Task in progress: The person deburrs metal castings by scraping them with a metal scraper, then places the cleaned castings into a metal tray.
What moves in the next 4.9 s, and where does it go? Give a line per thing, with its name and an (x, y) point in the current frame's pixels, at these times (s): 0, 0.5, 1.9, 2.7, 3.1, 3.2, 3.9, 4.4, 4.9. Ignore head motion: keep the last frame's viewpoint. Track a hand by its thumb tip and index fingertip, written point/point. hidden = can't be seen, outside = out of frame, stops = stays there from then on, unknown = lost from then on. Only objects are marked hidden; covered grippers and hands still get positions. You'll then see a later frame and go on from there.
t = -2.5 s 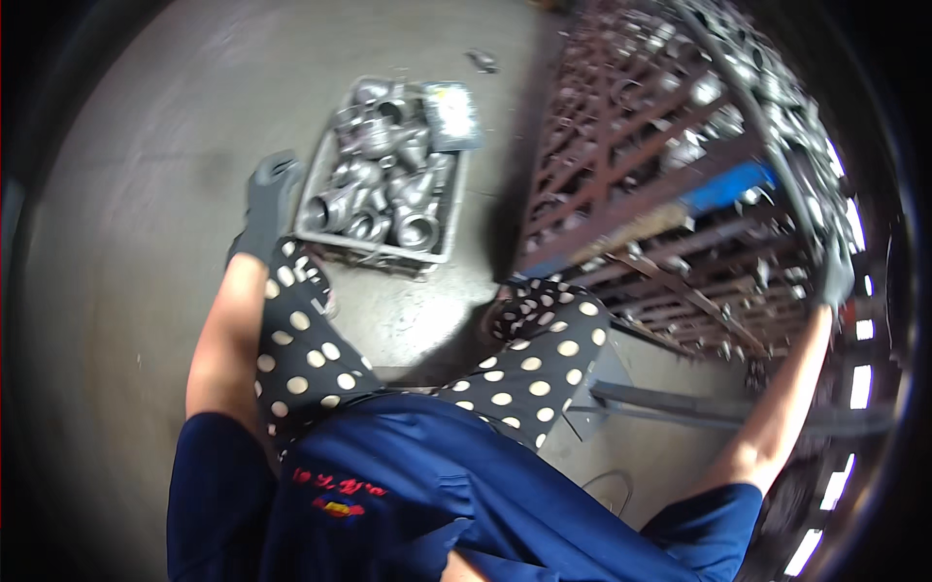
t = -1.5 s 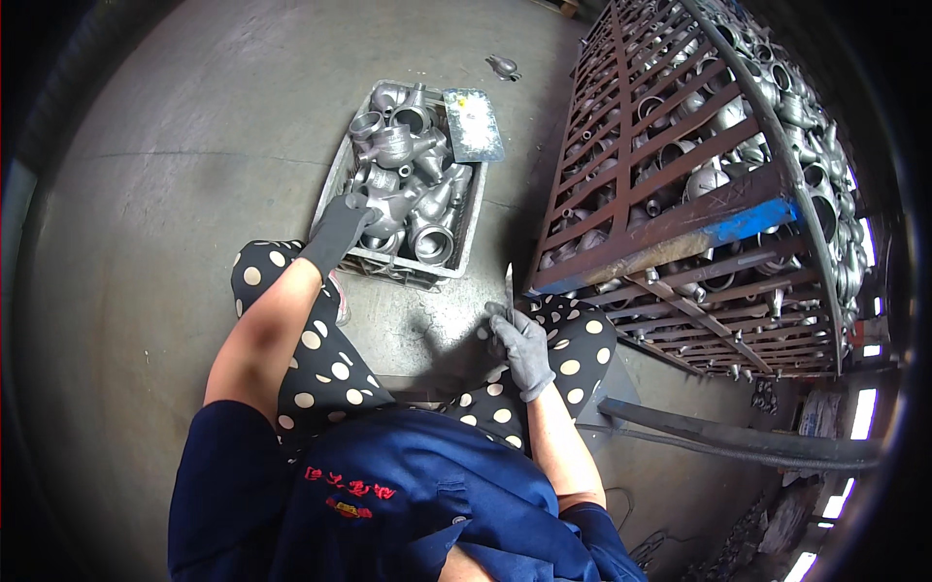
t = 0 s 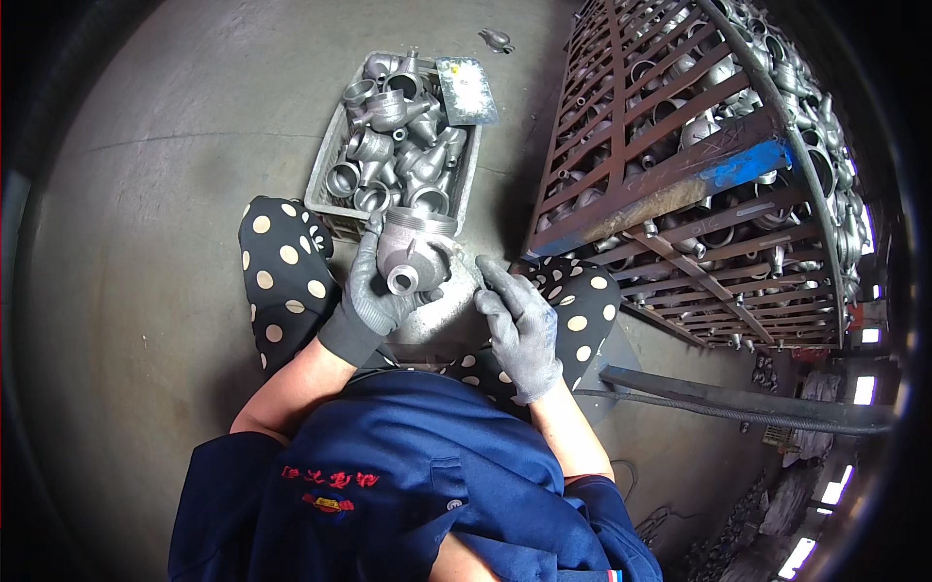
metal scraper: (469, 268) (455, 261) (457, 267) (467, 268) (467, 269) (465, 271) (472, 283) (497, 230) (512, 232)
silver metal casting: (415, 250) (416, 254) (421, 264) (425, 263) (426, 263) (422, 263) (427, 265) (445, 284) (442, 278)
left hand: (374, 223)/(421, 224) (412, 251)/(410, 219) (373, 232)/(429, 236) (371, 233)/(429, 238) (378, 228)/(428, 234) (396, 246)/(414, 237) (385, 232)/(432, 238) (400, 232)/(453, 245) (397, 231)/(446, 241)
right hand: (488, 300)/(485, 256) (481, 302)/(469, 260) (480, 303)/(472, 266) (492, 307)/(486, 271) (490, 307)/(483, 274) (490, 307)/(483, 273) (492, 312)/(489, 276) (452, 282)/(475, 228) (467, 283)/(493, 232)

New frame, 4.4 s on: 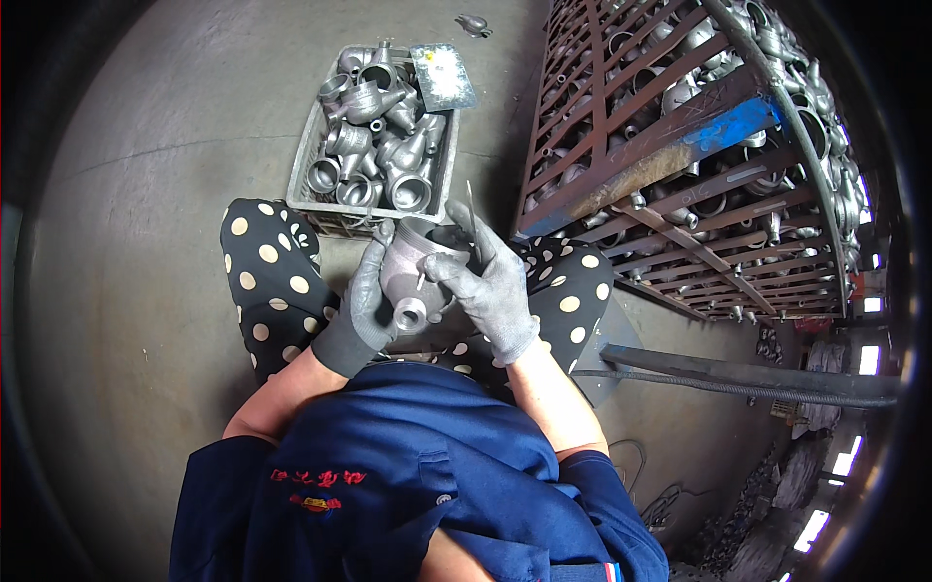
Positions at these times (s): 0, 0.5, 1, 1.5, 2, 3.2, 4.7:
metal scraper: (470, 211) (486, 212) (485, 212) (493, 253) (511, 249) (516, 231) (456, 83)
silver metal casting: (421, 271) (417, 265) (419, 264) (412, 239) (432, 239) (425, 251) (327, 192)
left hand: (374, 222)/(430, 231) (372, 221)/(423, 227) (374, 223)/(410, 218) (371, 219)/(366, 191) (373, 221)/(383, 207) (366, 217)/(377, 224) (303, 203)/(310, 181)
right hand: (427, 267)/(450, 211) (442, 268)/(467, 213) (448, 264)/(477, 216) (453, 283)/(454, 252) (489, 268)/(473, 249) (494, 239)/(482, 256) (465, 90)/(466, 82)

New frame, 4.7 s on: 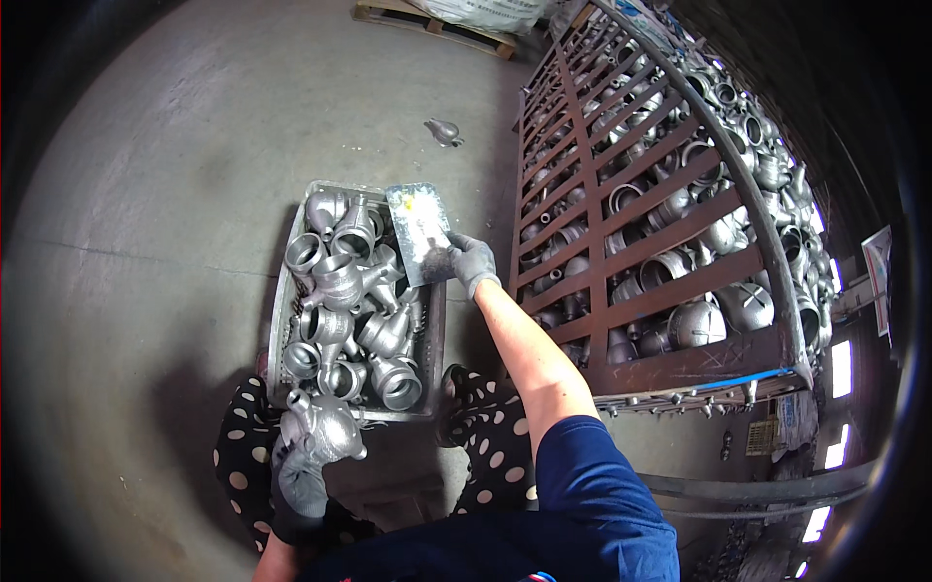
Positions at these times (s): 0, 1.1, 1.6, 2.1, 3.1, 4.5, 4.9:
metal scraper: (440, 237) (432, 224) (445, 253) (455, 472) (442, 504) stops
silver metal casting: (326, 428) (334, 423) (342, 427) (373, 447) (388, 493) stops
left hand: (304, 446)/(301, 408) (320, 437)/(324, 412) (319, 443)/(320, 405) (353, 480)/(359, 435) (390, 526)/(385, 493) (405, 527)/(391, 501) (403, 522)/(392, 497)
right hand: (450, 248)/(450, 234) (447, 233)/(438, 221) (463, 258)/(443, 251) (480, 494)/(458, 464) (460, 531)/(451, 504) (467, 533)/(453, 509) (471, 532)/(456, 508)

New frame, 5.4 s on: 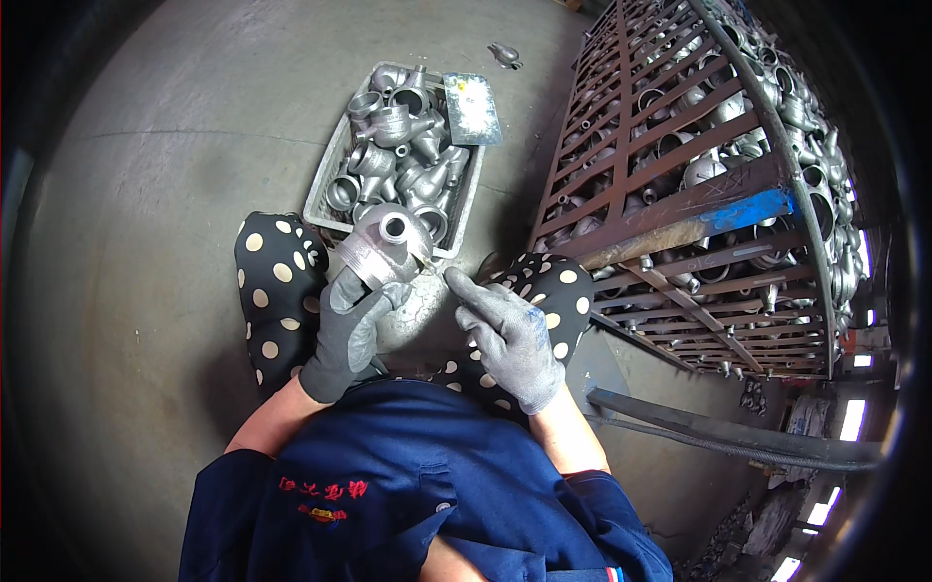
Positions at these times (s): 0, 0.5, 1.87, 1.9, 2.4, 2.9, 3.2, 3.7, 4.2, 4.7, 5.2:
metal scraper: (440, 272) (443, 276) (447, 280) (447, 280) (481, 253) (492, 244) (510, 221) (466, 271) (477, 297) (514, 247) (502, 245)
silver metal casting: (386, 247) (389, 248) (395, 250) (395, 250) (405, 256) (418, 261) (425, 274) (421, 271) (428, 281) stops
left hand: (395, 289)/(394, 257) (393, 289)/(392, 253) (378, 282)/(389, 241) (378, 281)/(389, 241) (378, 283)/(393, 245) (406, 293)/(417, 257) (426, 306)/(429, 263) (420, 305)/(426, 260) (424, 305)/(436, 264) (433, 318)/(435, 277) (431, 317)/(430, 279)
right hand: (465, 317)/(454, 274) (472, 317)/(458, 278) (470, 317)/(458, 277) (468, 319)/(457, 278) (472, 291)/(464, 270) (446, 280)/(466, 236) (471, 254)/(472, 229) (442, 276)/(456, 238) (446, 314)/(462, 260) (468, 266)/(469, 253) (453, 288)/(463, 253)

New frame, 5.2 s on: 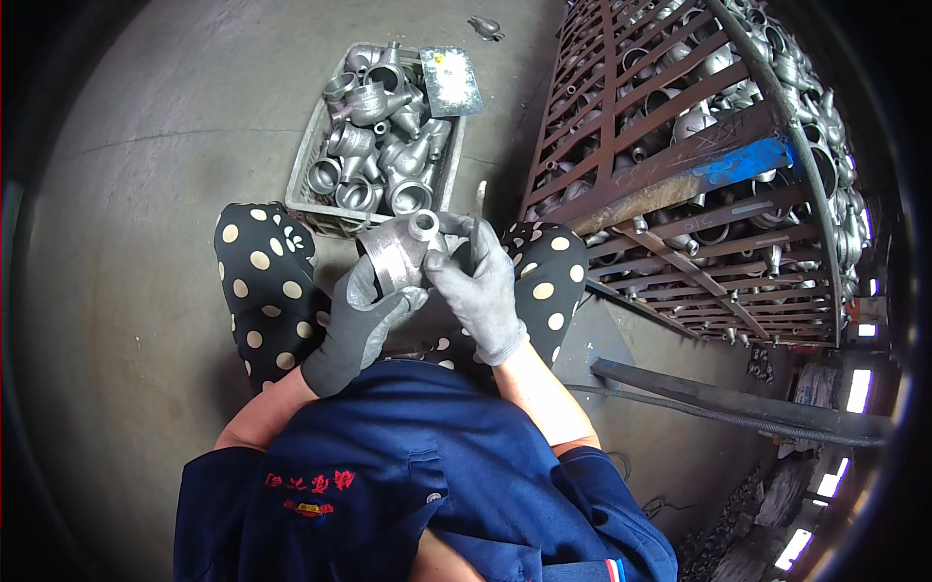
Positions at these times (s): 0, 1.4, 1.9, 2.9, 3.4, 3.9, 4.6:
metal scraper: (479, 212) (497, 222) (508, 211) (535, 197) (521, 214) (528, 188) (496, 191)
silver metal casting: (403, 252) (401, 248) (400, 253) (433, 243) (421, 237) (416, 230) (830, 139)
left hand: (411, 293)/(408, 253) (395, 277)/(400, 230) (391, 275)/(401, 239) (371, 264)/(377, 244) (348, 263)/(341, 222) (347, 265)/(357, 214) (337, 211)/(351, 185)
right hand: (430, 261)/(440, 224) (441, 259)/(447, 223) (463, 242)/(465, 212) (485, 205)/(473, 197) (475, 231)/(466, 213) (474, 224)/(473, 201) (834, 113)/(832, 104)

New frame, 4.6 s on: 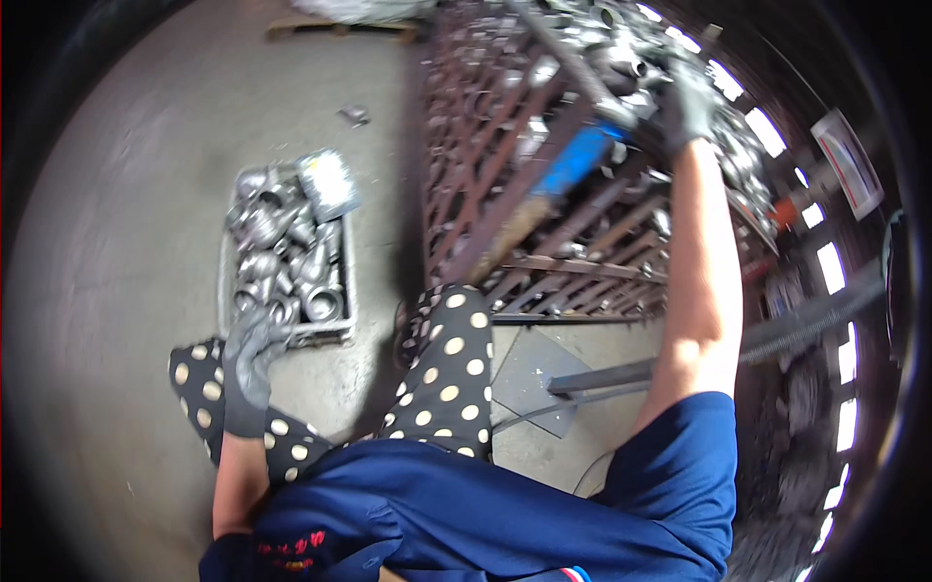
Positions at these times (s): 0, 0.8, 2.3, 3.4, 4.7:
metal scraper: (372, 280) (364, 284) (375, 277) (352, 291) (335, 349)
silver metal casting: hidden (290, 305) (309, 322) (337, 347) (281, 325)
left hand: (255, 339)/(259, 314) (303, 287)/(296, 286) (268, 328)/(274, 321) (307, 368)/(308, 340) (291, 365)/(281, 325)
right hand: (656, 54)/(654, 46) (365, 309)/(355, 302) (352, 318)/(350, 308) (352, 339)/(342, 311) (360, 381)/(343, 346)

